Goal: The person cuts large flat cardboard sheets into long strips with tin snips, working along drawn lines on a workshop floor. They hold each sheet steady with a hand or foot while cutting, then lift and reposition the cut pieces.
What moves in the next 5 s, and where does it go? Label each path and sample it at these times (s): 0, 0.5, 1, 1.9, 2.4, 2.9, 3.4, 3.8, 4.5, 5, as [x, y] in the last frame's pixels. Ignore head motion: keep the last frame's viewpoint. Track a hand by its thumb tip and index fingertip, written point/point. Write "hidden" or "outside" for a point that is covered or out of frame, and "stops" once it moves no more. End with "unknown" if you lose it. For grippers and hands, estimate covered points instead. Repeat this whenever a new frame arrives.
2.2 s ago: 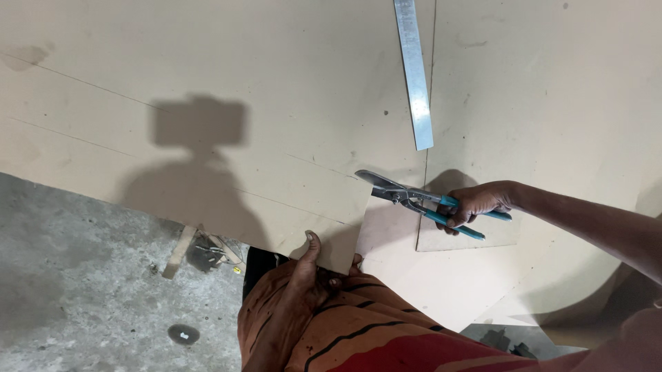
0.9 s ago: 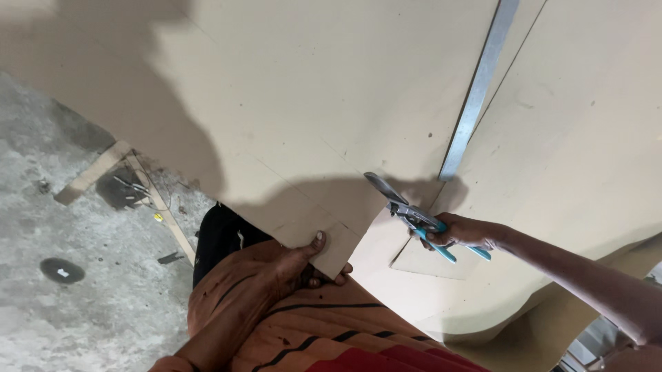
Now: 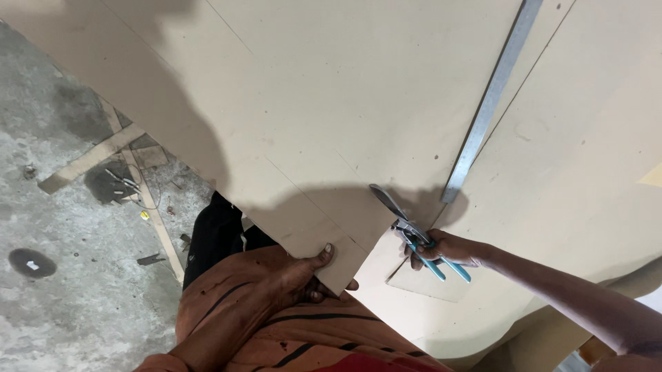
teal-handled tin snips: [412, 230] [410, 227] [413, 230] [410, 221] [402, 217] [405, 215] [406, 205] [408, 198] [407, 187] [402, 186]
large beige cardboard sheet with drawn lines: [305, 119] [310, 113] [314, 111] [314, 110] [310, 109] [314, 107] [313, 108] [322, 96] stops
left hand: [329, 241]/[346, 260] [329, 237]/[346, 256] [321, 222]/[339, 241] [305, 234]/[323, 244] [305, 237]/[321, 252] [312, 236]/[327, 245] [315, 235]/[330, 249] [318, 233]/[334, 242] [322, 233]/[338, 242] [322, 235]/[340, 244]
right hand: [416, 254]/[409, 254] [406, 247]/[419, 252] [422, 264]/[422, 268] [428, 256]/[419, 252] [411, 253]/[413, 256] [408, 249]/[419, 254] [410, 254]/[408, 249] [409, 240]/[411, 239] [416, 222]/[421, 230] [405, 225]/[408, 221]

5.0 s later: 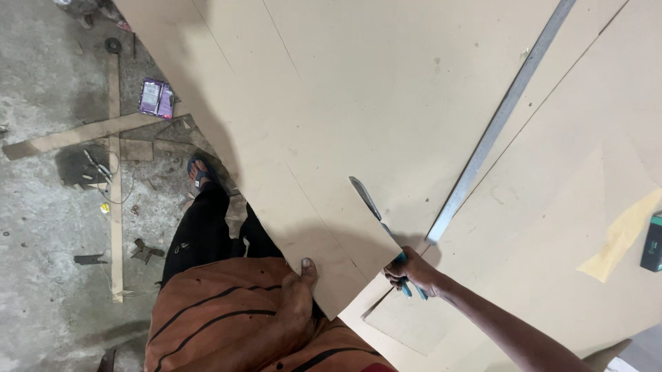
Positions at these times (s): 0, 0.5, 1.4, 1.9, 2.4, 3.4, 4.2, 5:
teal-handled tin snips: [387, 229] [383, 222] [391, 216] [381, 204] [390, 210] [387, 190] [391, 196] [389, 189]
large beige cardboard sheet with drawn lines: [336, 129] [332, 125] [338, 118] [341, 124] [342, 122] [348, 111] [347, 107] [348, 102]
left hand: [307, 258]/[320, 272] [309, 257]/[319, 270] [316, 239]/[328, 253] [311, 230]/[322, 245] [310, 214]/[314, 226] [320, 218]/[321, 224] [319, 220]/[313, 229] [320, 216]/[315, 224]
right hand: [383, 267]/[386, 264] [383, 258]/[382, 249] [396, 243]/[397, 239] [385, 253]/[381, 248] [393, 246]/[397, 237] [396, 233]/[391, 225] [398, 225]/[396, 223] [394, 216]/[395, 212]

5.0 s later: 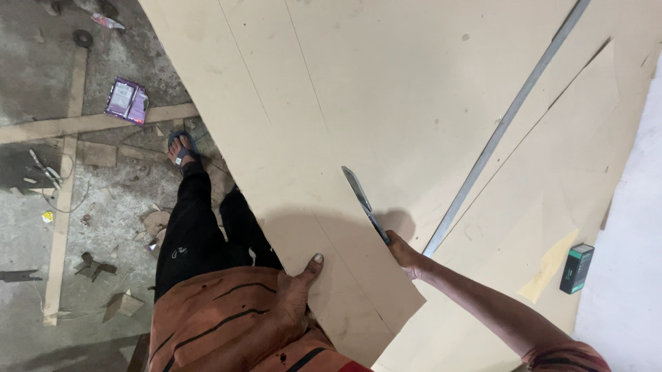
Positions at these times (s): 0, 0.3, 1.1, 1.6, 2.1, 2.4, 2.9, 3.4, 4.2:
teal-handled tin snips: [372, 219] [367, 205] [363, 207] [365, 201] [360, 204] [350, 185] [344, 163] [341, 154] [354, 164]
large beige cardboard sheet with drawn lines: [352, 145] [352, 138] [351, 140] [352, 136] [344, 136] [339, 128] [344, 126] [354, 121] [359, 119]
left hand: [320, 252]/[309, 255] [324, 257]/[310, 260] [328, 265]/[301, 274] [323, 248]/[310, 258] [320, 245]/[308, 254] [314, 236]/[309, 243] [316, 225]/[316, 234] [321, 227]/[316, 225] [323, 222]/[318, 228]
right hand: [376, 246]/[375, 240] [378, 237]/[373, 231] [371, 238]/[366, 235] [372, 234]/[369, 232] [364, 230]/[362, 232] [374, 245]/[361, 234] [386, 242]/[369, 229] [378, 240]/[363, 231] [385, 217]/[371, 212]

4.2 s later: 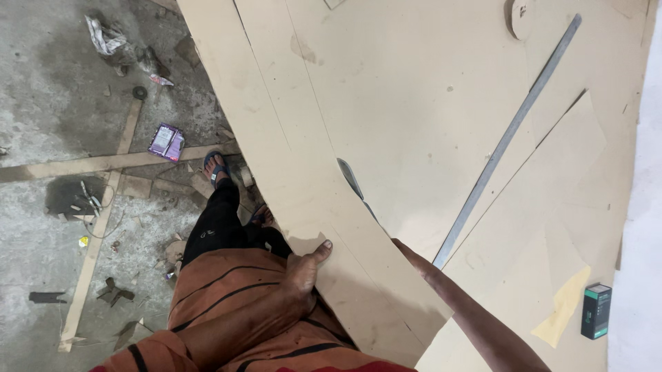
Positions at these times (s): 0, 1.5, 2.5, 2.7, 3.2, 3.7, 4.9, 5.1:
teal-handled tin snips: [360, 196] [355, 177] [356, 171] [355, 170] [363, 182] [361, 177] [364, 180] [360, 174]
large beige cardboard sheet with drawn lines: [362, 155] [368, 152] [366, 141] [367, 141] [363, 135] stops
left hand: [330, 241]/[326, 249] [327, 235]/[315, 244] [328, 225]/[324, 235] [324, 225]/[320, 236] [309, 198]/[308, 205] [306, 194]/[307, 203] [309, 201]/[307, 205] [310, 199]/[310, 208]
right hand: [388, 244]/[376, 242] [366, 234]/[361, 222] [378, 221]/[373, 219] [369, 221]/[362, 215] [381, 220]/[378, 220] [368, 231]/[370, 229] [372, 220]/[372, 217] [369, 220]/[369, 213]

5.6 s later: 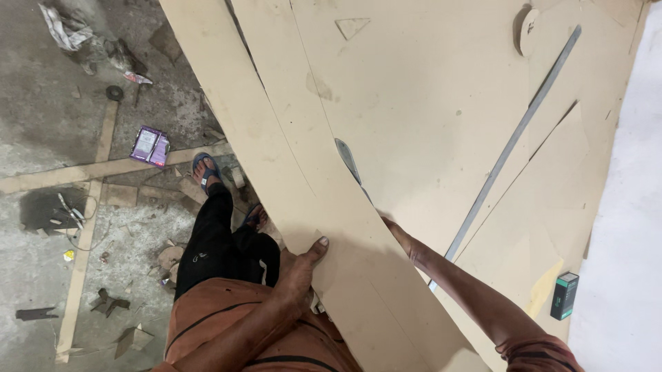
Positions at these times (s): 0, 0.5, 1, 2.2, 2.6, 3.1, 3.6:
teal-handled tin snips: [356, 177] [360, 178] [351, 160] [354, 143] [351, 135] [352, 125] [349, 122]
large beige cardboard sheet with drawn lines: [372, 165] [374, 159] [376, 154] [382, 142] [379, 141] [381, 140] [373, 135]
left hand: [326, 241]/[316, 238] [321, 228]/[319, 225] [320, 226]/[318, 232] [329, 223]/[332, 226] stops
right hand: [367, 226]/[356, 215] [376, 219]/[371, 215] [360, 219]/[348, 202] [369, 205]/[361, 193] [354, 195]/[347, 185] [362, 189]/[359, 184] [361, 183]/[355, 174]

